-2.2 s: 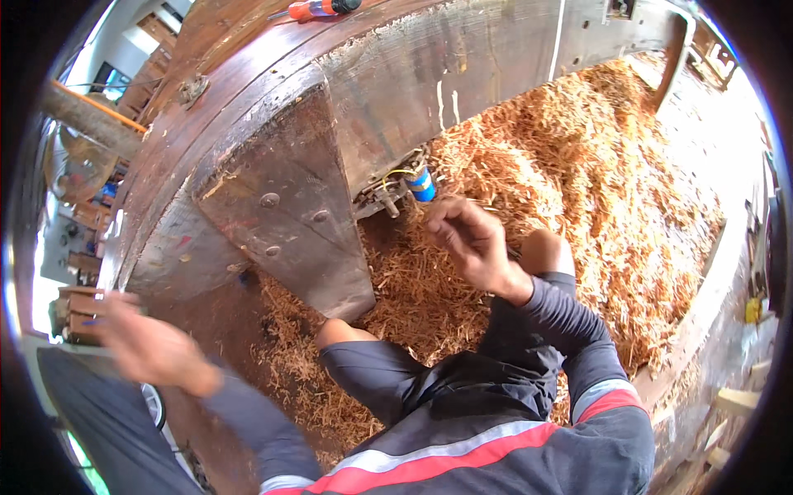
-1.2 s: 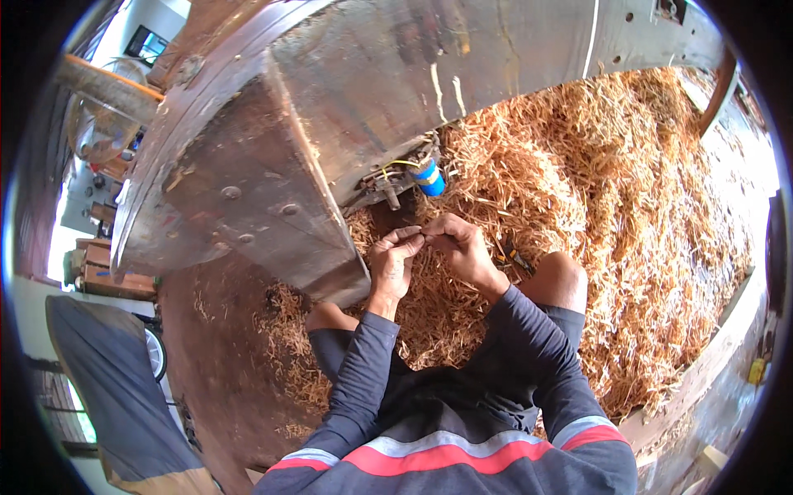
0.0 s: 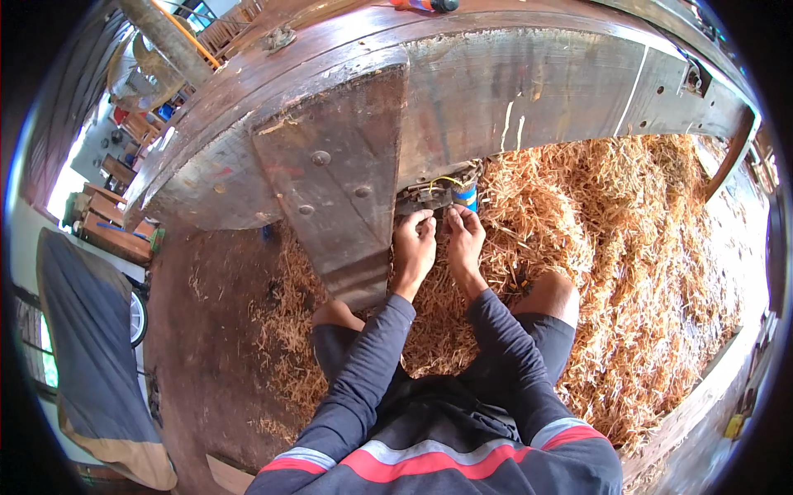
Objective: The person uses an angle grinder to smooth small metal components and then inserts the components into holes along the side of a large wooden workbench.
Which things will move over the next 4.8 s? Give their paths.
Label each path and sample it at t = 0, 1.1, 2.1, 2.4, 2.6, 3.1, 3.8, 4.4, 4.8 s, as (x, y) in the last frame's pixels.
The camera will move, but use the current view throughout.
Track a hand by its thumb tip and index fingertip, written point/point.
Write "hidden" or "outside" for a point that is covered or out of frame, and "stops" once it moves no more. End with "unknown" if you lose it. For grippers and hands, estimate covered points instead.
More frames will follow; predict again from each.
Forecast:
left hand: (431, 218)/(429, 213) (377, 157)/(392, 141) (374, 149)/(380, 137) (375, 155)/(385, 140) (376, 154)/(387, 139) (377, 151)/(386, 139) (375, 153)/(383, 142) (374, 158)/(384, 142) (378, 153)/(384, 143)

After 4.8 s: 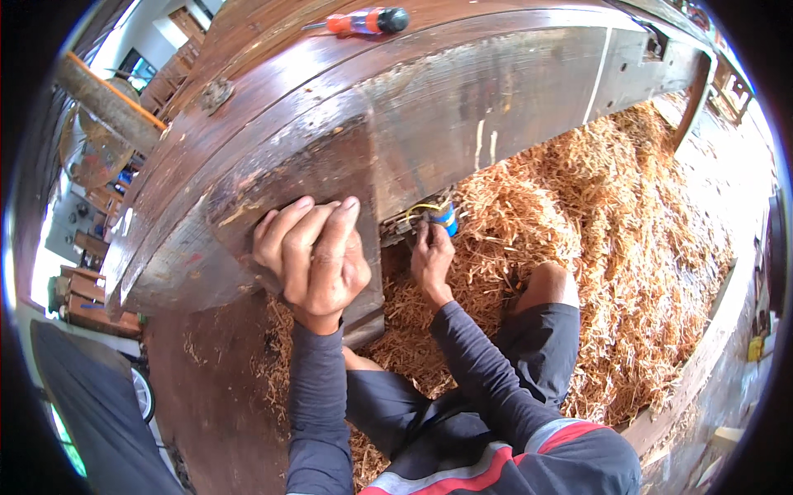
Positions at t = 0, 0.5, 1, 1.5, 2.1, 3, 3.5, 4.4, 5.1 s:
left hand: (342, 213)/(347, 203) (338, 212)/(343, 202) (348, 222)/(355, 199) (360, 217)/(366, 198) (367, 225)/(373, 200) unknown
right hand: (423, 224)/(426, 219) (418, 226)/(422, 223) (424, 220)/(425, 227) (423, 220)/(424, 220) (429, 221)/(427, 218) (415, 228)/(419, 226) (416, 225)/(421, 237) (416, 229)/(423, 224) (418, 230)/(423, 223)

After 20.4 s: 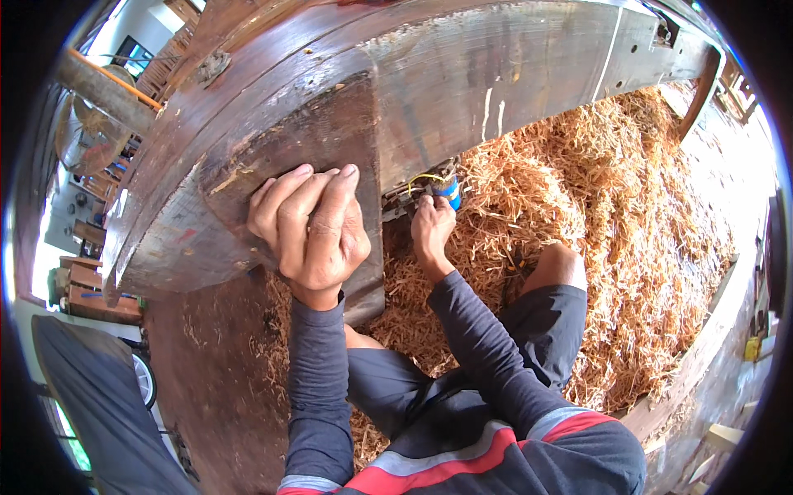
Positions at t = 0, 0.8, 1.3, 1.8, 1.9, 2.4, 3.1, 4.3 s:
left hand: (344, 179)/(348, 170) (400, 258)/(397, 243) (386, 216)/(383, 214) (382, 213)/(376, 213) (380, 214)/(375, 214) (381, 214)/(381, 213) (384, 211)/(381, 213) (386, 208)/(386, 210)
right hand: (428, 195)/(424, 202) (447, 238)/(442, 254) (469, 272)/(472, 273) (478, 272)/(484, 273) stops

